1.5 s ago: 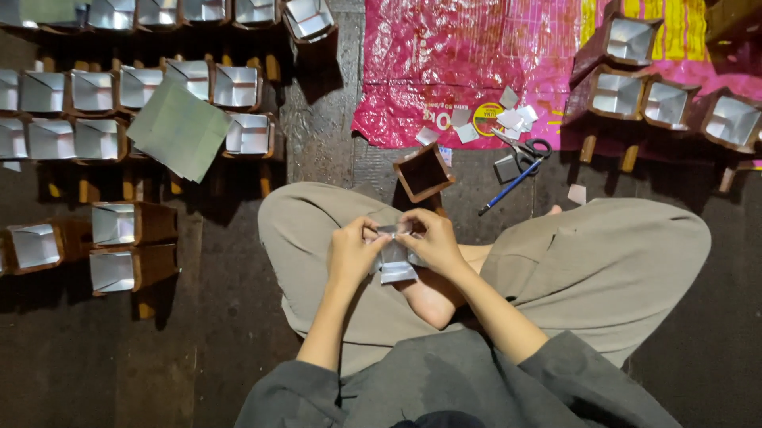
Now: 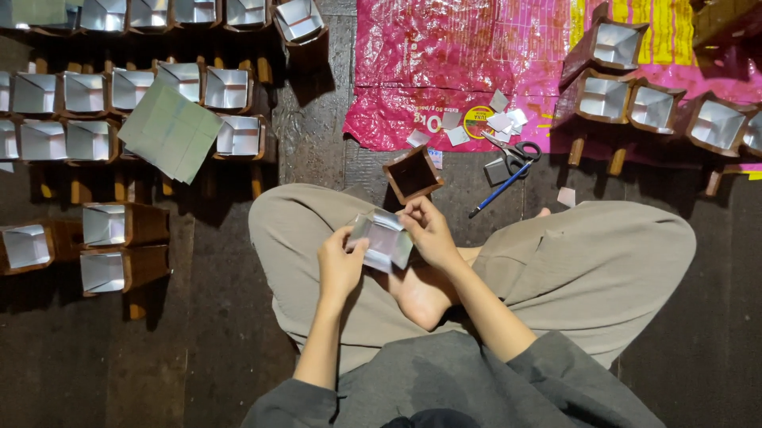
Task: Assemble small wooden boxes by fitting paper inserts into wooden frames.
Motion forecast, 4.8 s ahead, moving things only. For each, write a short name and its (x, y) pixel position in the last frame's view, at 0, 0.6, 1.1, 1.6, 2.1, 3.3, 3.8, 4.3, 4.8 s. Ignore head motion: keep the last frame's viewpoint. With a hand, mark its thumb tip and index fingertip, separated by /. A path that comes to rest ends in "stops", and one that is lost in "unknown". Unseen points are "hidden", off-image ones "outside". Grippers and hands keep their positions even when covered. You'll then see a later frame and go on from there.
folded silver paper insert: (381, 240) (379, 249) (381, 241) (381, 254) (378, 251) (391, 207) (404, 191) (409, 178) (409, 179)
left hand: (367, 241)/(359, 230) (372, 234)/(361, 230) (368, 225)/(357, 212) (374, 239)/(373, 213) (369, 235)/(359, 233) (363, 203)/(364, 205) (379, 194)/(383, 198) (386, 186)/(383, 186) (395, 184)/(388, 180)
right hand: (401, 217)/(404, 214) (382, 230)/(389, 220) (397, 215)/(400, 214) (382, 245)/(379, 202) (376, 230)/(388, 224) (422, 215)/(424, 216) (431, 187)/(426, 191) (432, 170)/(433, 170) (425, 171)/(431, 167)

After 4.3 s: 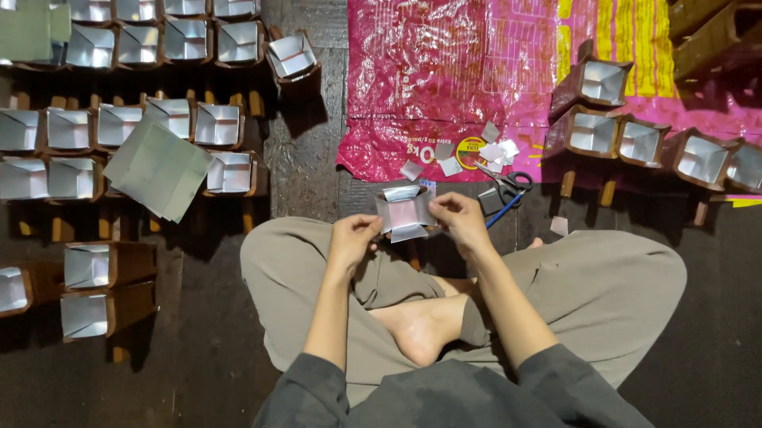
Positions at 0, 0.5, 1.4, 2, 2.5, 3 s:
folded silver paper insert: (405, 212) (405, 213) (407, 217) (411, 219) (374, 234) (365, 230)
brown wooden box frame: (406, 213) (406, 213) (406, 213) (408, 201) (369, 232) (352, 243)
left hand: (382, 220)/(379, 219) (391, 219)/(384, 215) (387, 214)/(375, 196) (393, 214)/(388, 200) (356, 226)/(348, 216) (354, 238)/(339, 234)
right hand: (428, 204)/(429, 203) (421, 205)/(427, 201) (403, 198)/(417, 190) (407, 203)/(422, 193) (381, 256)/(387, 232) (383, 264)/(383, 217)

